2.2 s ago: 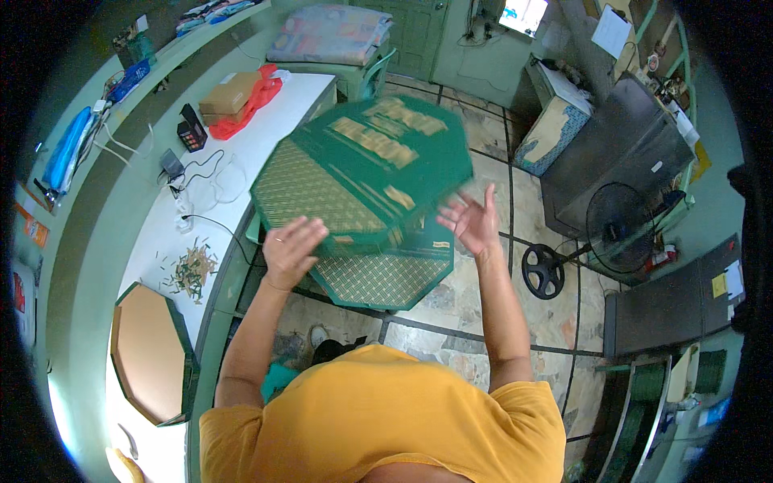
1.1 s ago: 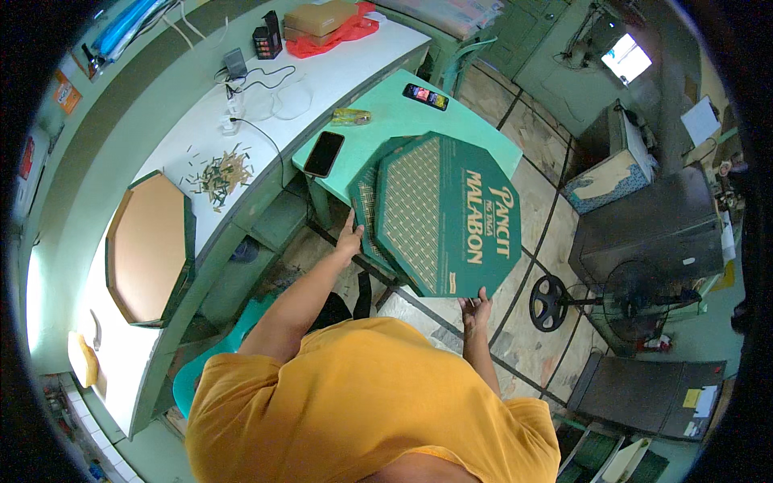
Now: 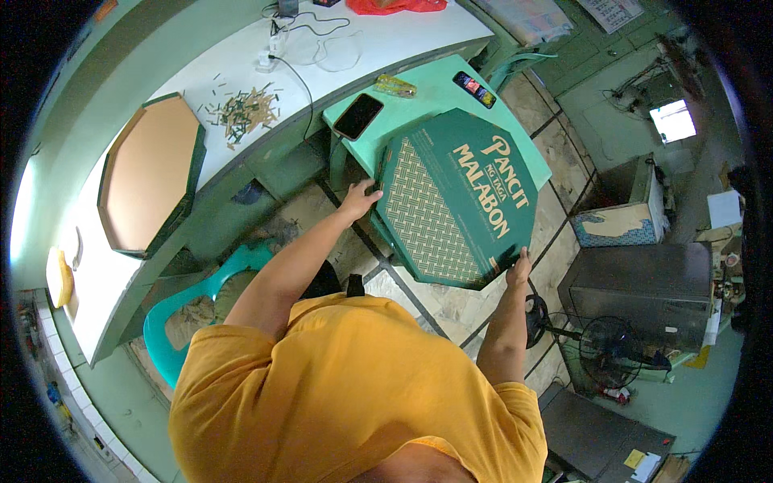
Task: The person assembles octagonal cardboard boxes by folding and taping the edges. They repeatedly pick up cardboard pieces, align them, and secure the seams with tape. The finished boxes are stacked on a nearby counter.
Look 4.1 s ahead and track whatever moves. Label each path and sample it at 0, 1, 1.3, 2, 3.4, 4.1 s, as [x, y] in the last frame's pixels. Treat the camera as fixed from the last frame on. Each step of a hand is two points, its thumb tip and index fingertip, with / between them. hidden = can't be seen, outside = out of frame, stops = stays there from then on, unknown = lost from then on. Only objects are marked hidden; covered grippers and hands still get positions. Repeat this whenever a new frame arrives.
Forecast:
green octagonal Pancit Malabon box: [457, 198] [464, 220] [480, 270] [460, 209] [461, 201] [460, 208]
green octagonal Pancit Malabon box: [396, 223] [378, 240] [402, 253] hidden hidden hidden
left hand: [382, 195]/[369, 178] [403, 223]/[386, 211] [424, 260]/[409, 230] [394, 199]/[378, 185] [390, 195]/[383, 179] [385, 201]/[381, 186]
right hand: [525, 247]/[521, 243] [517, 283]/[505, 274] [497, 344]/[490, 334] [506, 276]/[498, 269] [514, 264]/[502, 256] [509, 272]/[499, 262]

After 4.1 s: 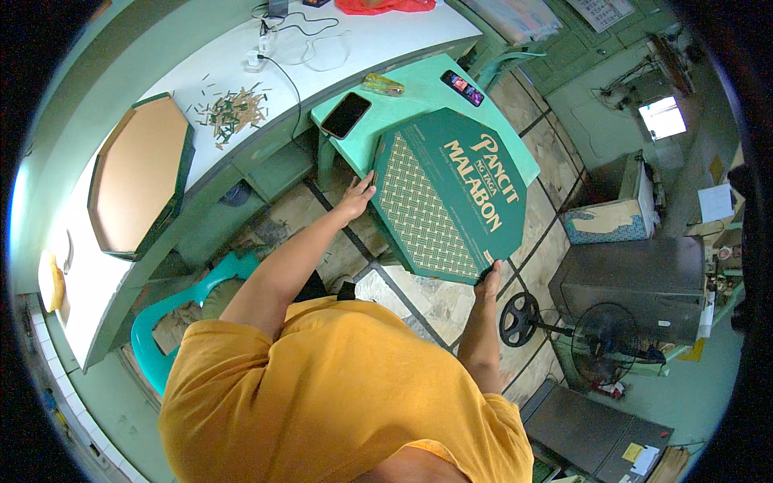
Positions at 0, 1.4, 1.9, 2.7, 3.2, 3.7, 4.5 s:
green octagonal Pancit Malabon box: [449, 194] [467, 197] [457, 295] [327, 406] [318, 396] [283, 397] [224, 393]
green octagonal Pancit Malabon box: hidden hidden [435, 191] [505, 292] [469, 413] [410, 431] [388, 442]
left hand: [374, 187]/[369, 172] [370, 188]/[366, 169] [364, 190]/[358, 190] [448, 236]/[447, 243] [468, 356]/[462, 360] [440, 397]/[435, 394] [390, 407]/[391, 402]
right hand: [500, 259]/[490, 249] [497, 273]/[495, 265] [428, 368]/[429, 358] [305, 417]/[294, 420] [327, 389]/[325, 402] [323, 375]/[317, 387] [211, 371]/[194, 371]

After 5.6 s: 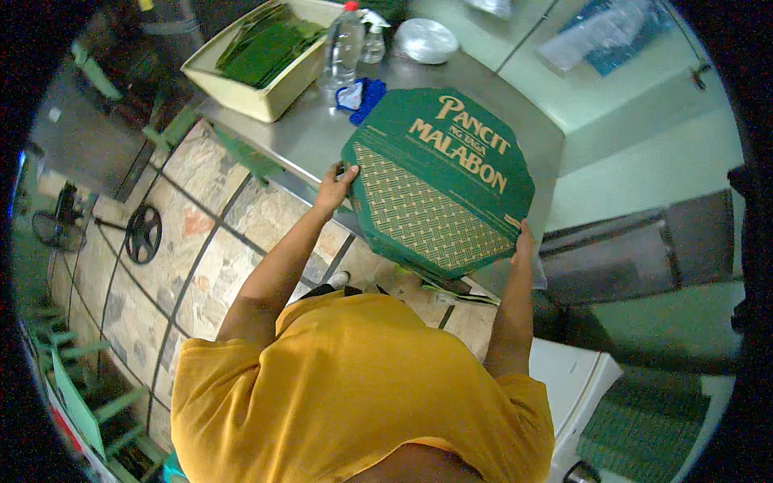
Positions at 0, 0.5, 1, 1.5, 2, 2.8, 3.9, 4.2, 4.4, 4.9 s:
green octagonal Pancit Malabon box: [438, 179] [452, 176] [454, 176] [455, 174] [461, 161] [454, 171] [445, 176] hidden hidden hidden
left hand: [356, 167]/[343, 163] [365, 170]/[347, 169] [370, 168]/[351, 163] [370, 179]/[358, 165] [356, 119]/[348, 116] [349, 157]/[346, 150] [277, 397]/[282, 398] [312, 462]/[323, 462] [323, 482]/[327, 475] outside
right hand: [523, 217]/[516, 218] [529, 206]/[516, 208] [529, 208]/[519, 207] [518, 220]/[516, 215] [510, 210]/[512, 211] [525, 217]/[528, 211] [305, 172]/[297, 170] [180, 399]/[188, 395] [172, 469]/[179, 460] outside

